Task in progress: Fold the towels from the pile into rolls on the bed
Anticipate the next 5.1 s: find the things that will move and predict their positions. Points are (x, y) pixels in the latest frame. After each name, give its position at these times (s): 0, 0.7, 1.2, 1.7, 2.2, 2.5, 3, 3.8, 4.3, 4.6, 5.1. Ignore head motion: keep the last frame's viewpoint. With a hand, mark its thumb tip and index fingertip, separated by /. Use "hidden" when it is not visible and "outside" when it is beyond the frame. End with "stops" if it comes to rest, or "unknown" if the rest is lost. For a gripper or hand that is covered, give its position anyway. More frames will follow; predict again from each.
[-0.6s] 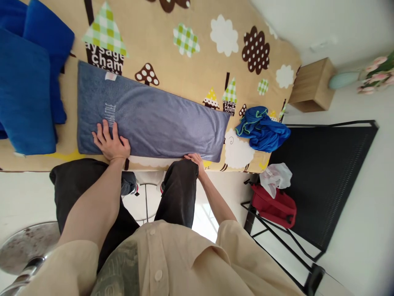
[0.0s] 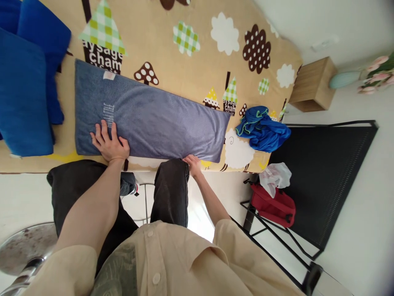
grey-blue towel with white lettering: (161, 123) (161, 123) (161, 123) (156, 125) (160, 128) (155, 126) stops
right hand: (182, 158)/(181, 161) (217, 147)/(221, 141) (215, 129)/(220, 121) (225, 117)/(226, 115) (217, 120)/(220, 114) (209, 146)/(209, 137) (215, 155)/(219, 151) (221, 151)/(220, 151) (229, 153)/(226, 155) (220, 132)/(225, 127) (229, 119)/(227, 121)

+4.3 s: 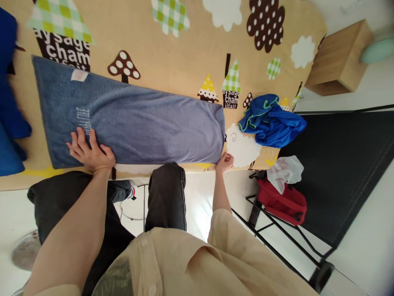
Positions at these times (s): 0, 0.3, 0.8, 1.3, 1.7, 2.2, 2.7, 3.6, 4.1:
grey-blue towel with white lettering: (143, 126) (141, 127) (144, 127) (141, 129) (154, 131) (154, 131) (154, 131) (158, 130) (162, 130)
left hand: (108, 147)/(93, 130) (108, 147)/(93, 130) (107, 147)/(93, 130) (107, 147)/(92, 130) (107, 148)/(92, 131) (100, 148)/(88, 132) (73, 93)/(52, 72) (141, 92)/(140, 94) (154, 95)/(152, 93)
right hand: (230, 152)/(228, 154) (219, 129)/(225, 123) (230, 113)/(228, 116) (237, 106)/(232, 109) (221, 115)/(230, 110) (189, 145)/(197, 137) stops

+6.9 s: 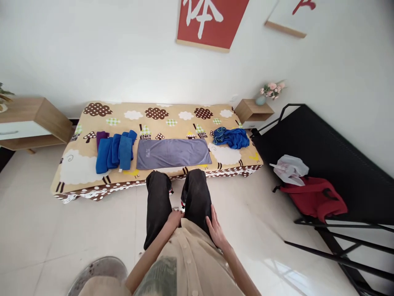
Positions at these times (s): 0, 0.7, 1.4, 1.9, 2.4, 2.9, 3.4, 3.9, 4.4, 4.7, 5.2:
grey-blue towel with white lettering: (174, 153) (174, 153) (174, 153) (174, 153) (174, 153) (174, 153) (174, 153) (174, 150) (175, 150) (177, 145) (178, 123)
left hand: (182, 217)/(184, 217) (180, 225)/(182, 226) (189, 217)/(191, 218) (189, 211)/(192, 212) (183, 180)/(183, 179) (180, 168)/(180, 166) (179, 168)/(180, 166) (178, 166)/(180, 163) (177, 168)/(179, 166) (177, 162)/(179, 161) (154, 119)/(154, 122)
right hand: (208, 214)/(211, 203) (198, 219)/(199, 206) (210, 220)/(220, 208) (209, 219)/(219, 207) (208, 207)/(214, 195) (191, 146)/(188, 146) (178, 140)/(177, 138) (176, 139)/(176, 135) (176, 136)/(177, 132) (179, 129)/(180, 125) (198, 110)/(200, 108)

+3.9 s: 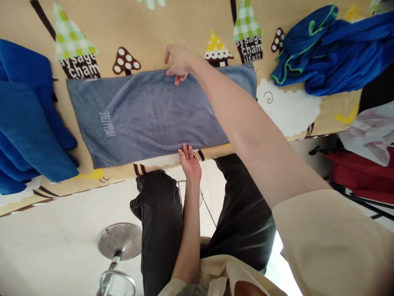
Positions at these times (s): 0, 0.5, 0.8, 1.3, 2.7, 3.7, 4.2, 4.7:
grey-blue towel with white lettering: (167, 113) (171, 112) (176, 109) hidden hidden hidden (167, 124) (166, 123)
left hand: (180, 151)/(184, 146) (180, 156)/(182, 152) (178, 159)/(183, 157) unknown
right hand: (169, 75)/(169, 61) (170, 65)/(168, 50) (177, 33)/(180, 6) unknown

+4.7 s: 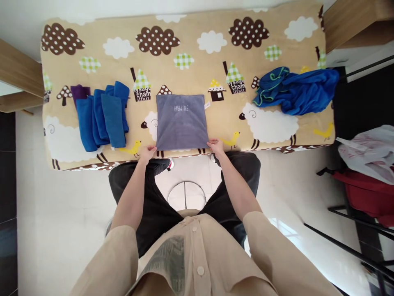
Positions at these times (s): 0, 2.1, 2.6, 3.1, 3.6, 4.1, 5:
left hand: (158, 148)/(156, 149) (163, 113)/(157, 118) (161, 104)/(159, 103) (163, 102)/(158, 105) (179, 111)/(176, 104) (169, 111)/(167, 113) (170, 130)/(164, 120)
right hand: (206, 143)/(211, 140) (200, 113)/(204, 114) (198, 101)/(201, 102) (199, 103)/(201, 101) (177, 111)/(175, 105) (200, 106)/(199, 103) (201, 124)/(202, 116)

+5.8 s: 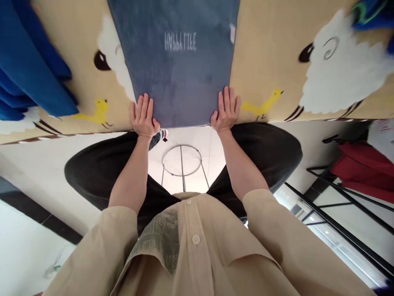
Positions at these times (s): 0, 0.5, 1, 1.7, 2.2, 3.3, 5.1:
grey-blue towel with white lettering: (180, 59) (180, 59) (180, 59) (180, 59) (176, 84) (177, 101) (176, 89)
left hand: (162, 118)/(152, 101) (162, 117)/(154, 103) (157, 114)/(152, 105) (157, 117)/(151, 101) (143, 119)/(140, 118) unknown
right hand: (211, 112)/(215, 94) (210, 108)/(217, 93) (213, 111)/(219, 93) (211, 111)/(216, 93) (217, 110)/(219, 104) (213, 131)/(212, 120) unknown

